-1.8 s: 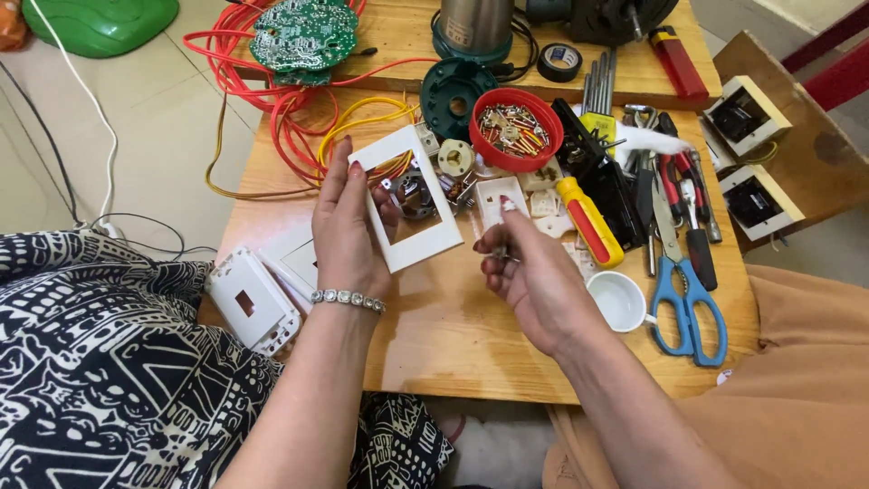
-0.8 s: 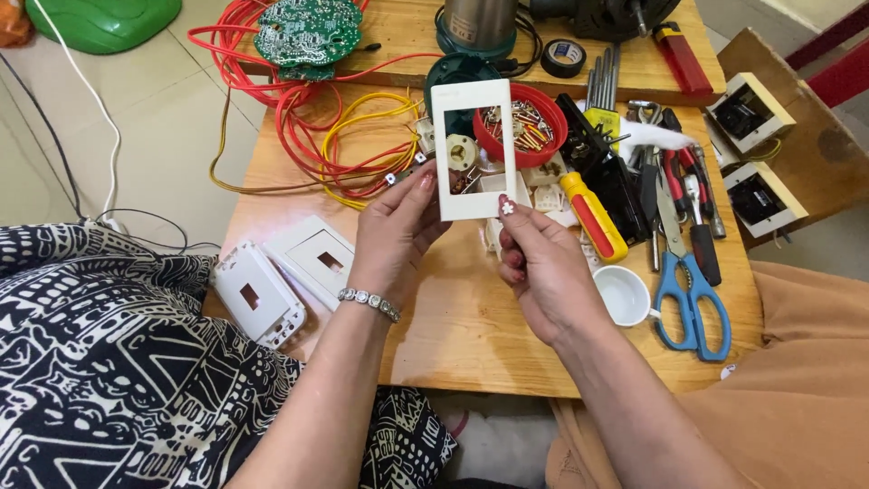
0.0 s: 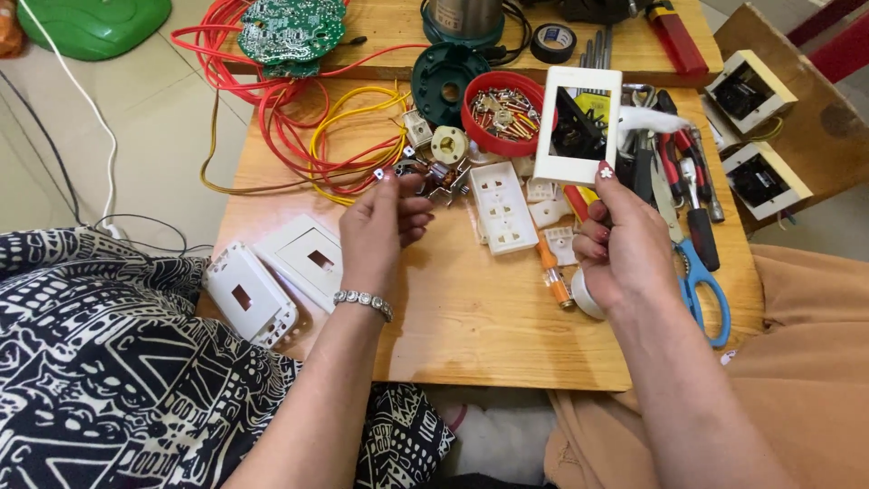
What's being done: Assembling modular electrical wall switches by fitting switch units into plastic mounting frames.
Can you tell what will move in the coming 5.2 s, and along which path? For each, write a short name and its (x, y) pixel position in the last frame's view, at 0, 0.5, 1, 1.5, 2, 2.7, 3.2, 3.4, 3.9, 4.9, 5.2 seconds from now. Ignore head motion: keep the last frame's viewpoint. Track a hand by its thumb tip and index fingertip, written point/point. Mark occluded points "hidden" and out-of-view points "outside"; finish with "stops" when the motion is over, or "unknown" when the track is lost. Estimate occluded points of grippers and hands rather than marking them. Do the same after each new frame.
white rectangular switch cover frame: (577, 126) (583, 119) (414, 194) (275, 293) (274, 308) (274, 308) (274, 308) (274, 308) (274, 308) (270, 310) (277, 307)
white rectangular switch cover frame: (310, 261) (310, 261) (310, 261) (310, 261) (310, 261) (342, 237) (424, 185) (429, 192) (433, 197) (366, 170) (371, 169)
left hand: (386, 176)/(414, 180) (394, 189)/(402, 181) (307, 157)/(299, 115) (389, 171)/(381, 132) (378, 184)/(375, 153) (345, 159)/(348, 125) (406, 184)/(418, 173) (417, 197)/(432, 180) (415, 201)/(411, 179) (352, 178)/(345, 155) (358, 179)/(351, 155)
right hand: (603, 162)/(605, 193) (610, 160)/(616, 188) (457, 230)/(457, 245) (351, 311)/(351, 313) (370, 290)/(375, 273) (383, 287)/(408, 229) (423, 236)/(489, 206) (440, 250)/(500, 209) (459, 230)/(491, 215) (353, 359)/(359, 346) (359, 347)/(365, 335)

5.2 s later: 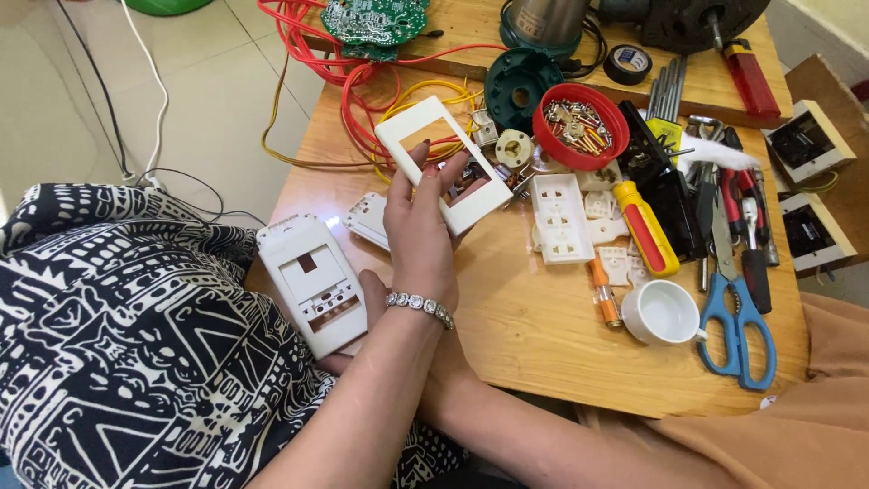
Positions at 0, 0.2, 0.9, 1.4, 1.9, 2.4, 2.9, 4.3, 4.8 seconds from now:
white rectangular switch cover frame: (316, 288) (314, 271) (330, 255) (336, 266) stops
white rectangular switch cover frame: (443, 166) (442, 170) (456, 173) (489, 193) (514, 217) (515, 218) (516, 218) (515, 224) (517, 228)
white switch mounting plate with small hole: (310, 268) (313, 258) (329, 248) stops
left hand: (429, 174)/(420, 148) (430, 176)/(421, 151) (442, 176)/(436, 153) (477, 198)/(476, 167) (501, 219)/(501, 192) (501, 217)/(501, 192) (501, 219)/(506, 195) stops
right hand: (399, 341)/(405, 329) (444, 290)/(447, 284) (415, 353)/(423, 349) (531, 316)/(501, 295) (693, 281)/(680, 267) (691, 307)/(697, 297) (677, 311)/(677, 304) (684, 306)/(677, 302) (697, 286)/(690, 282)

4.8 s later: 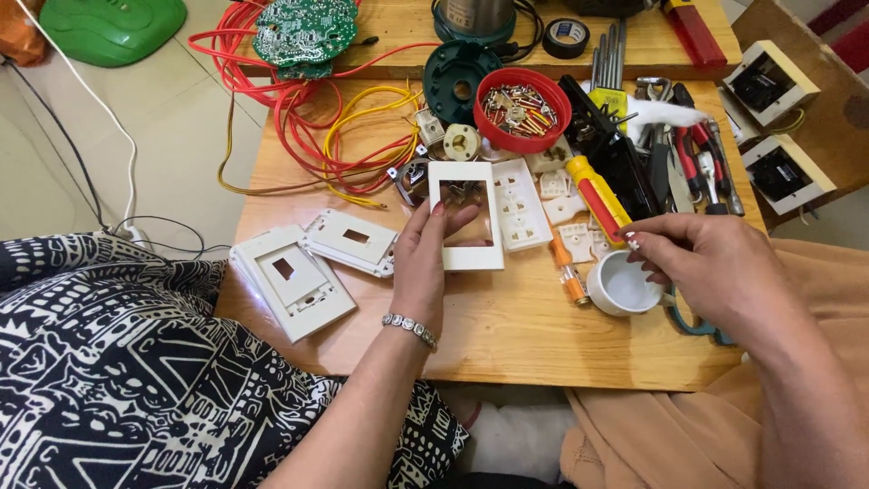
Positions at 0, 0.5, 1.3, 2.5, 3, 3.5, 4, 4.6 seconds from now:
right hand: (641, 246)/(637, 243) (649, 247)/(645, 241) (516, 220)/(506, 204) (456, 183)/(457, 176) (439, 177)/(431, 169) (461, 177)/(456, 169) (464, 187)/(464, 179) (455, 192)/(453, 185)

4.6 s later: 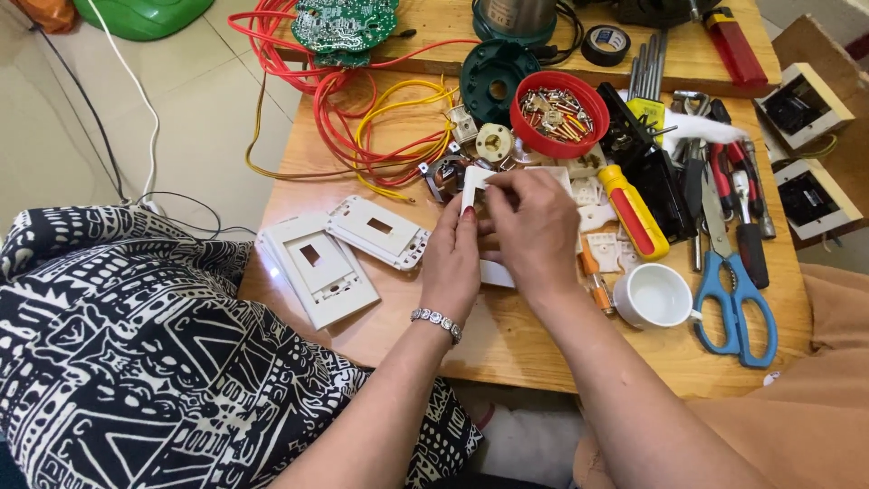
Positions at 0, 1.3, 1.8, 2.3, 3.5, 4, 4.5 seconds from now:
left hand: (478, 210)/(475, 191) (471, 206)/(473, 192) (463, 207)/(465, 187) (444, 213)/(455, 192) (382, 213)/(462, 200) (370, 207)/(460, 190) (388, 195)/(458, 188)
right hand: (489, 192)/(488, 184) (515, 184)/(518, 177) (473, 197)/(470, 188) (465, 207)/(460, 205) (459, 221)/(456, 216) (450, 230)/(447, 225) (449, 256)/(444, 251)

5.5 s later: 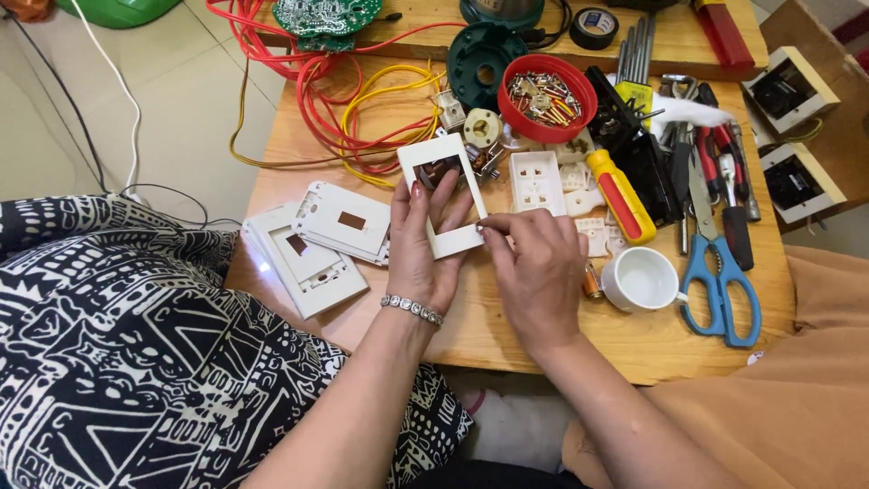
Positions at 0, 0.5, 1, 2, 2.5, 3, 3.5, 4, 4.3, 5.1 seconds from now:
white rectangular switch cover frame: (444, 196) (444, 197) (443, 193) (462, 203) (466, 207) (466, 208) (475, 209) (478, 208) (472, 202) (470, 202)
left hand: (415, 187)/(411, 173) (416, 190)/(412, 177) (414, 188)/(412, 175) (426, 192)/(431, 174) (431, 193)/(437, 176) (428, 195)/(437, 177) (435, 194)/(449, 186) (445, 199)/(464, 186) (440, 201)/(458, 186) (438, 201)/(456, 187)
right hand: (486, 231)/(486, 224) (489, 230)/(488, 224) (494, 227)/(493, 222) (496, 215)/(495, 209) (500, 212)/(497, 205) (498, 200)/(495, 194) (522, 161)/(516, 147) (517, 150)/(510, 137) (506, 175)/(496, 167) (499, 184)/(494, 178)

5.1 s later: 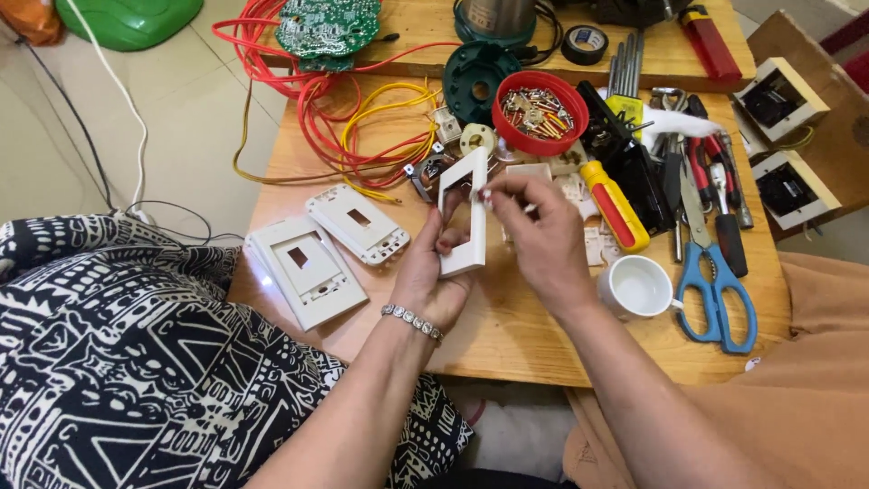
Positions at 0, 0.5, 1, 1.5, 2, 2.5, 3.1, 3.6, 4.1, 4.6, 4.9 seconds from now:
white rectangular switch cover frame: (463, 213) (462, 213) (460, 212) (459, 213) (459, 212) (471, 227) (480, 235) (487, 235) (483, 215) (483, 220) (489, 220)
left hand: (432, 213)/(450, 199) (431, 210)/(448, 198) (429, 209)/(443, 199) (433, 213)/(447, 202) (433, 213)/(450, 202) (436, 207)/(449, 207) (449, 215)/(454, 204) (465, 216)/(468, 197) (492, 221)/(487, 187) (479, 219)/(483, 192) (484, 223)/(490, 194)
right hand: (490, 197)/(485, 191) (490, 230)/(485, 220) (495, 244)/(484, 244) (488, 253)/(482, 248) (488, 237)/(482, 232) (508, 203)/(507, 199) (483, 183)/(483, 175) (500, 178)/(495, 172) (508, 175)/(506, 165) (517, 185)/(514, 175) (524, 185)/(521, 176)

